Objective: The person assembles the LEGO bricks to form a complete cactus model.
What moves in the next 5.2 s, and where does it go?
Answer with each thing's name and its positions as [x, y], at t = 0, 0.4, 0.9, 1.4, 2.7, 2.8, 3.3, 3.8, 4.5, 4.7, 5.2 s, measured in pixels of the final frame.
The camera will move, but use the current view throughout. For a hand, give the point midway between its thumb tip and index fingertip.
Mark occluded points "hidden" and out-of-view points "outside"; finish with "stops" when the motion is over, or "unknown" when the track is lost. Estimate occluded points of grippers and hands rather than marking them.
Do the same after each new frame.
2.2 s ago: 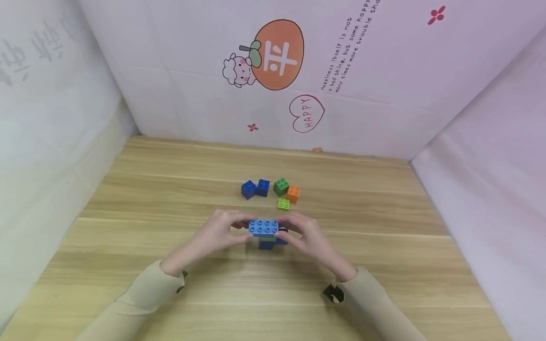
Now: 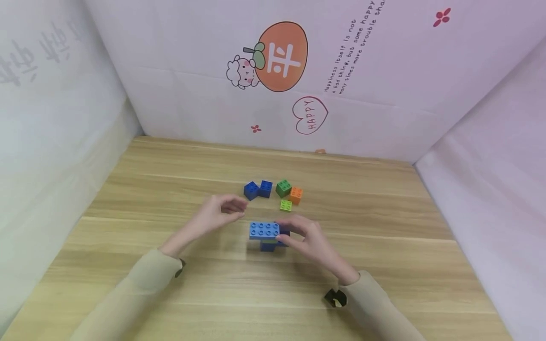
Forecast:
dark blue square LEGO brick: [251, 190] [251, 190] [251, 190] [252, 191] [247, 193] [245, 194] [243, 202] [244, 208] [245, 216] [247, 220] [248, 223]
left hand: [251, 211] [248, 191] [251, 185] [256, 189] [251, 193] [250, 194] [247, 201] [247, 207] [250, 216] [250, 218] [251, 224]

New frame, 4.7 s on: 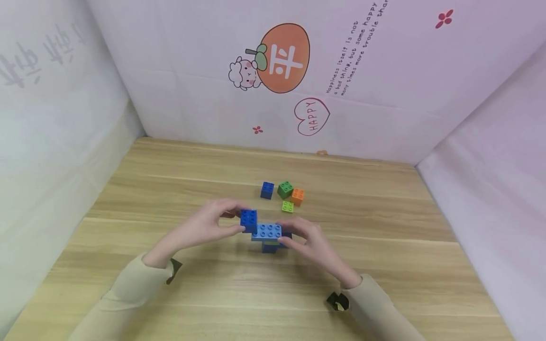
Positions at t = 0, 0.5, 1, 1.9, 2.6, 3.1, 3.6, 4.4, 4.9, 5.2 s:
left hand: [252, 219] [253, 225] [258, 225] [260, 228] [260, 226] [262, 227] [267, 230] stops
right hand: [282, 233] [282, 232] [282, 233] [282, 233] [282, 233] [282, 233] [283, 233] [285, 228] [297, 219] [301, 215]

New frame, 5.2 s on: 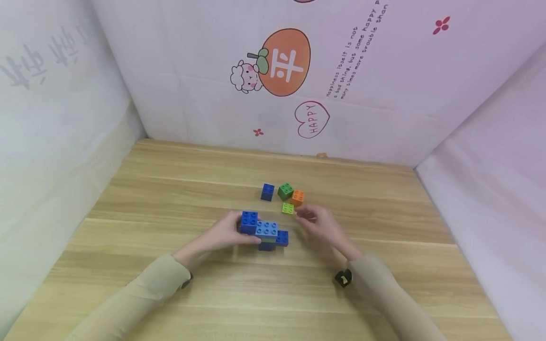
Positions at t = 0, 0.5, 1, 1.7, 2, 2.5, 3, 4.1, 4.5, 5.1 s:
lime green square LEGO brick: [288, 208] [288, 208] [288, 208] [288, 210] [289, 212] [291, 215] [292, 221] [288, 234] stops
right hand: [301, 216] [301, 212] [297, 210] [296, 213] [297, 215] [299, 219] [300, 225] [295, 237] stops

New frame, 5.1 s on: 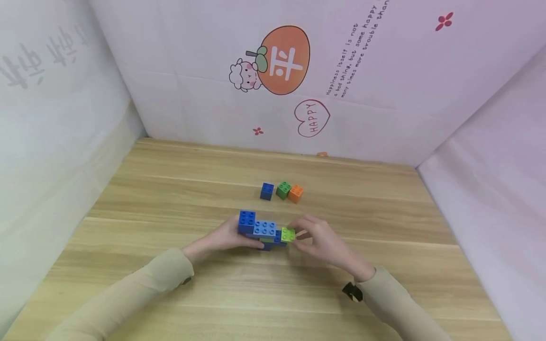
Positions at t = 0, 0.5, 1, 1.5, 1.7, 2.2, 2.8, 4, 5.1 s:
right hand: [295, 237] [294, 238] [294, 238] [293, 239] [293, 238] [293, 237] [294, 237] [297, 231] [307, 194]

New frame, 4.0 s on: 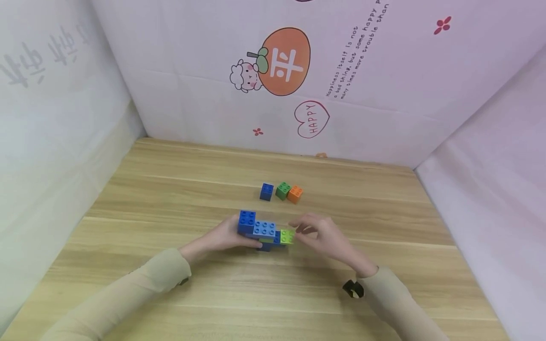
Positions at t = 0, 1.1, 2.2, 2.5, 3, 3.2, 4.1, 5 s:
orange square LEGO brick: [294, 194] [296, 194] [296, 196] [296, 200] [294, 205] [294, 208] [298, 218] [298, 231]
right hand: [297, 231] [307, 195] [305, 196] [306, 200] [304, 205] [303, 208] [308, 219] [306, 231]

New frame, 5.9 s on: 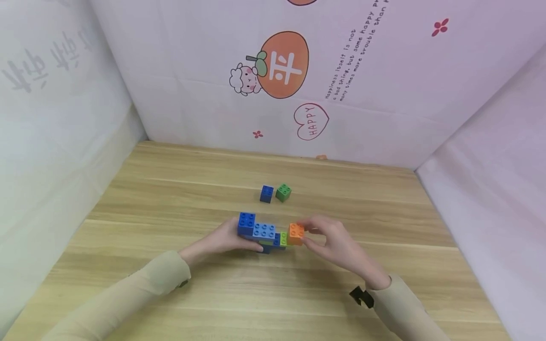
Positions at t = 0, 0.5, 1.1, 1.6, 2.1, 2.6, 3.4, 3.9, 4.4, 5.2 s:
right hand: [304, 234] [304, 232] [304, 234] [303, 235] [304, 235] [304, 235] [303, 234] [302, 234] [304, 227] [299, 194]

